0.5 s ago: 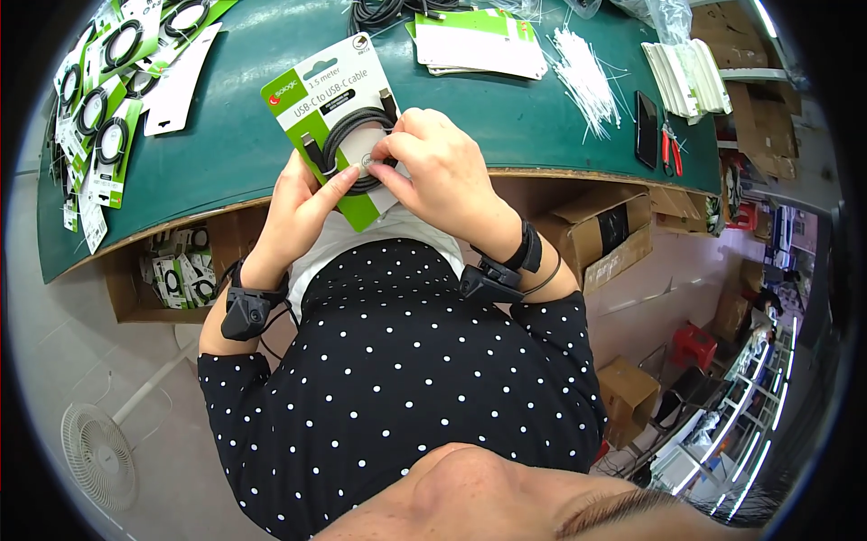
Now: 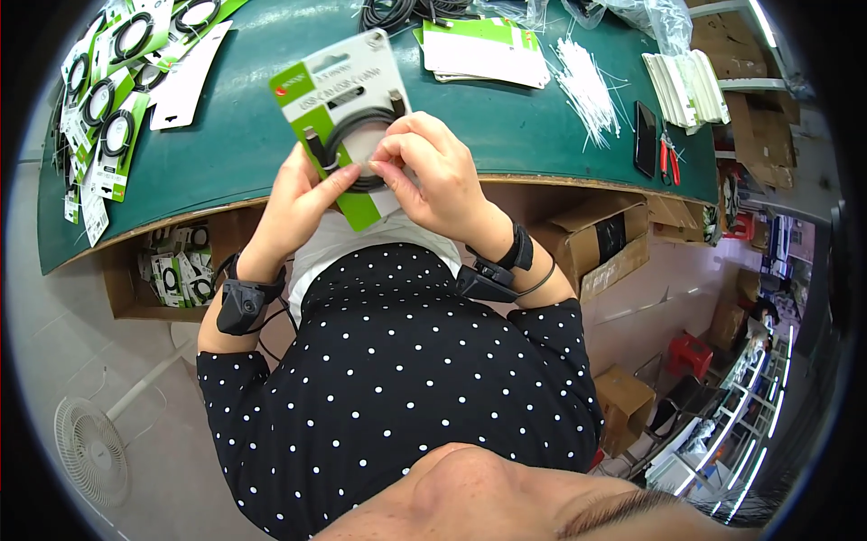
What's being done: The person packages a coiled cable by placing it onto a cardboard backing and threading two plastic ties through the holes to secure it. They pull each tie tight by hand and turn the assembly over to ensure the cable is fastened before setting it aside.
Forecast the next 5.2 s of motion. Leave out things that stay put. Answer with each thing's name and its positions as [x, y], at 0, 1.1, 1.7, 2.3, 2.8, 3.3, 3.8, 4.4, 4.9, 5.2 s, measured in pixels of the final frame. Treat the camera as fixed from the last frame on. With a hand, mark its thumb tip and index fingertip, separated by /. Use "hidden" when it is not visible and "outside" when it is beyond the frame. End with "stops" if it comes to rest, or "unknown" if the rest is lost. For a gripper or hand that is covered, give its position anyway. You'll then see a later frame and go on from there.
green and white cardboard backing: [351, 124] [386, 231] [388, 236] [336, 134] [352, 147] [360, 157] [377, 154] [383, 141] stops
coiled black cable: [362, 149] hidden hidden [349, 144] [360, 155] [366, 159] [377, 155] [386, 150] stops
white plastic tie: [366, 168] [367, 154] [389, 152] [389, 174] [396, 174] [397, 173] [402, 180] [410, 173] [399, 176] [399, 181]
left hand: [354, 165]/[350, 134] [371, 209]/[366, 184] [377, 205]/[370, 181] [353, 168]/[359, 153] [359, 171]/[368, 158] [375, 194]/[380, 169] [378, 194]/[380, 171] [372, 192]/[371, 163] stops
right hand: [380, 164]/[387, 159] [391, 228]/[380, 197] [399, 237]/[380, 211] [403, 195]/[394, 191] [407, 179]/[403, 171] [404, 178]/[401, 168] [408, 188]/[410, 176] [418, 187]/[421, 177] [404, 182]/[410, 173] [405, 186]/[410, 178]

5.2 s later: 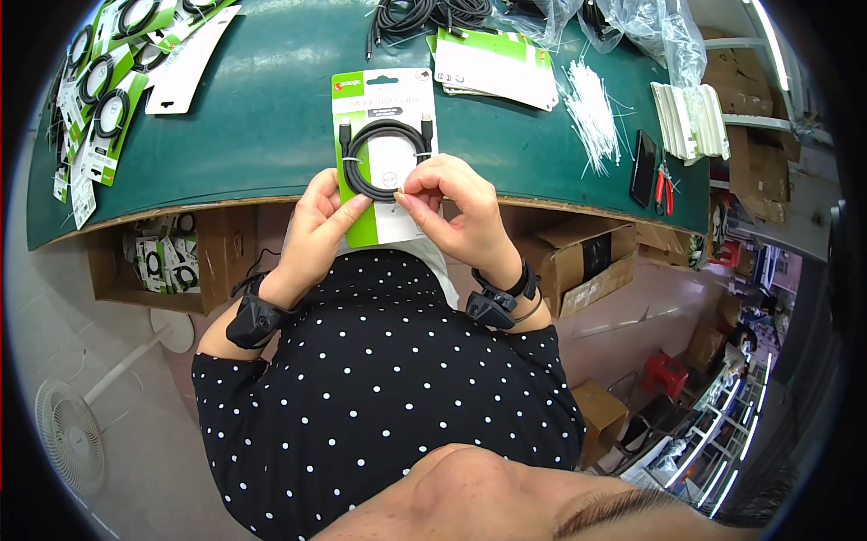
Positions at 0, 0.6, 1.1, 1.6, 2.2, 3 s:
green and white cardboard backing: [386, 156] [378, 152] [375, 150] [371, 147] [370, 137] [368, 147]
coiled black cable: [386, 160] [378, 155] [376, 153] [370, 150] [362, 141] [359, 150]
white plastic tie: [397, 196] [393, 191] [389, 193] [383, 186] [374, 179] [369, 186]
right hand: [402, 202]/[409, 194] [394, 208]/[402, 199] [396, 209]/[401, 203] [424, 192]/[431, 185] [387, 202]/[385, 175] [399, 201]/[396, 183]

